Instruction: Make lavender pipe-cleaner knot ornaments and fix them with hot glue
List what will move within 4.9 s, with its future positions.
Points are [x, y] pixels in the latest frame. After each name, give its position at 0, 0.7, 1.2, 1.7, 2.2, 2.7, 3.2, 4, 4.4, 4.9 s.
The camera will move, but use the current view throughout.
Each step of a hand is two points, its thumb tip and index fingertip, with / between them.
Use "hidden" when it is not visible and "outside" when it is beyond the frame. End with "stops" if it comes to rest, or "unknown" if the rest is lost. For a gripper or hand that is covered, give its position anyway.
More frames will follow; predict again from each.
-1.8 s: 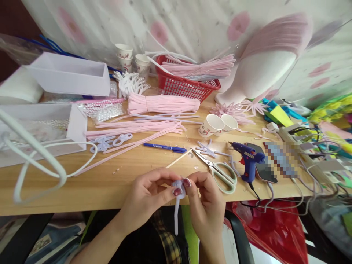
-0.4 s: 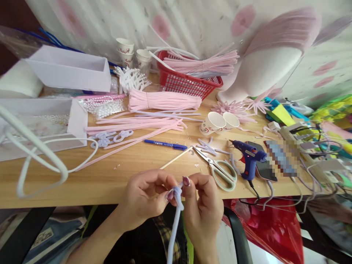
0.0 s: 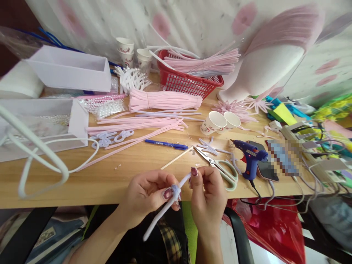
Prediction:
lavender pipe-cleaner knot with two tails: [175, 192] [171, 182] [175, 178] [172, 190] [170, 196] [173, 202] [173, 186] [174, 194] [153, 184] [172, 198]
left hand: [180, 190]/[177, 193] [175, 179]/[170, 184] [175, 185]/[177, 172] [172, 194]/[181, 188] [172, 196]/[166, 195] [176, 204]/[169, 200] [174, 184]/[167, 183] [175, 196]/[170, 203] [158, 185]/[151, 189] [174, 199]/[167, 205]
right hand: [194, 171]/[193, 180] [174, 185]/[179, 207] [180, 181]/[178, 204] [175, 196]/[180, 221] [175, 195]/[181, 218] [182, 188]/[178, 205] [182, 192]/[173, 206] [178, 180]/[173, 190] [205, 171]/[199, 183] [174, 179]/[182, 204]

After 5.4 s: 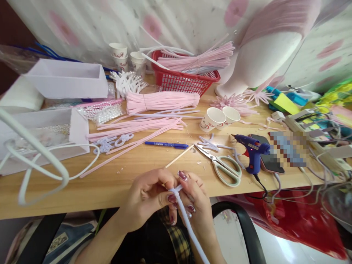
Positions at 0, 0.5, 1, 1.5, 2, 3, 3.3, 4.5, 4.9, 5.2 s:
lavender pipe-cleaner knot with two tails: [175, 193] [168, 180] [167, 182] [170, 180] [171, 174] [176, 179] [175, 178] [171, 177] [171, 178] [173, 179]
left hand: [174, 195]/[172, 197] [166, 179]/[165, 183] [156, 171]/[165, 176] [167, 181]/[174, 176] [164, 175]/[172, 174] [166, 183]/[178, 178] [166, 181]/[176, 178] [166, 172]/[170, 180] [164, 177]/[167, 177] [166, 179]/[173, 178]
right hand: [181, 173]/[184, 196] [177, 181]/[167, 193] [171, 189]/[160, 200] [176, 185]/[167, 189] [181, 175]/[175, 183] [179, 180]/[167, 188] [177, 177]/[166, 187] [174, 182]/[162, 185] [174, 185]/[165, 182] [177, 187]/[166, 184]

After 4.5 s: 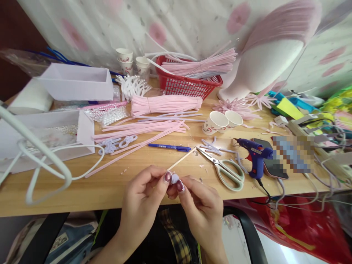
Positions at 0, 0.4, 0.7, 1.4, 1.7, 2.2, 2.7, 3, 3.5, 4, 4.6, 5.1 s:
lavender pipe-cleaner knot with two tails: [174, 179] [174, 180] [176, 181] [179, 180] [180, 181] [178, 198] [184, 201] [180, 194] [173, 191] [178, 194] [177, 183] [175, 182]
left hand: [169, 174]/[173, 182] [167, 178]/[171, 178] [170, 181]/[176, 180] [172, 180]/[181, 180] [169, 183]/[174, 184] [181, 193]/[172, 212] [178, 196]/[177, 213] [173, 193]/[175, 195] [170, 189]/[160, 205] [171, 189]/[167, 206] [170, 185]/[171, 191] [163, 181]/[171, 192]
right hand: [177, 184]/[166, 186] [177, 187]/[169, 184] [181, 189]/[170, 186] [181, 186]/[175, 186] [184, 186]/[177, 189] [179, 191]/[181, 206] [181, 178]/[188, 204] [178, 174]/[182, 199] [178, 187]/[177, 201] [182, 195]/[179, 208] [179, 191]/[174, 196] [178, 190]/[170, 193]

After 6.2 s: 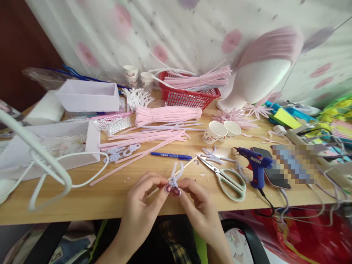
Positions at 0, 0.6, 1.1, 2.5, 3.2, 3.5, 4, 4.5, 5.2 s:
lavender pipe-cleaner knot with two tails: [173, 183] [180, 185] [179, 186] [179, 181] [176, 178] [174, 178] [175, 170] [175, 174] [177, 177]
left hand: [167, 186]/[169, 189] [170, 187]/[178, 190] [169, 165]/[167, 165] [172, 182]/[177, 191] [170, 182]/[178, 184] [168, 179]/[175, 183] [170, 173]/[178, 176] [173, 169]/[173, 182] [170, 173]/[168, 188]
right hand: [177, 191]/[171, 191] [185, 183]/[179, 184] [185, 184]/[178, 185] [182, 180]/[177, 183] [181, 177]/[177, 182] [179, 167]/[175, 175] [181, 166]/[175, 172] [180, 169]/[176, 176] [189, 172]/[194, 177]

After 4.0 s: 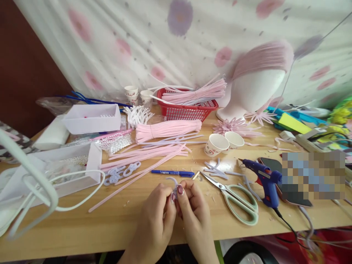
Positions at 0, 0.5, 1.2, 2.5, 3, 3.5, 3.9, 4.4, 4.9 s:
lavender pipe-cleaner knot with two tails: [175, 192] [175, 197] [177, 201] [215, 188] [208, 187] [199, 196] [181, 206] [180, 206] [177, 209]
thin wooden stick: [196, 175] [196, 175] hidden [170, 179] [174, 174] [173, 178] stops
left hand: [170, 196]/[178, 199] [172, 192]/[173, 207] [169, 198]/[168, 215] [152, 190]/[158, 187] [158, 186]/[158, 175] [159, 197]/[166, 198] [181, 207]/[188, 193] [176, 199]/[173, 210] [172, 199]/[172, 214]
right hand: [181, 188]/[176, 193] [180, 192]/[176, 200] [188, 198]/[195, 201] [223, 192]/[220, 188] [213, 188]/[211, 183] [208, 195]/[197, 189] [185, 215]/[180, 200] [181, 217]/[184, 210] [179, 215]/[179, 209]

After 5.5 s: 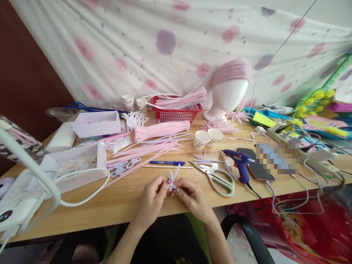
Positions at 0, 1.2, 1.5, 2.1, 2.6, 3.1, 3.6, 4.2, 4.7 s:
lavender pipe-cleaner knot with two tails: [172, 187] [172, 186] [172, 185] [175, 185] [179, 193] [177, 189] [179, 185] [174, 181] [177, 179]
left hand: [169, 179]/[166, 194] [169, 183]/[169, 190] [161, 175]/[161, 184] [174, 184]/[173, 186] [174, 187]/[173, 193] [176, 184]/[176, 195] [174, 179]/[173, 195] [171, 175]/[168, 189] [174, 172]/[171, 187]
right hand: [173, 188]/[171, 194] [173, 187]/[172, 195] [173, 187]/[171, 192] [175, 186]/[173, 194] [176, 172]/[177, 195] [178, 174]/[177, 193] [185, 170]/[180, 198] [179, 179]/[172, 190] [180, 178]/[176, 189]

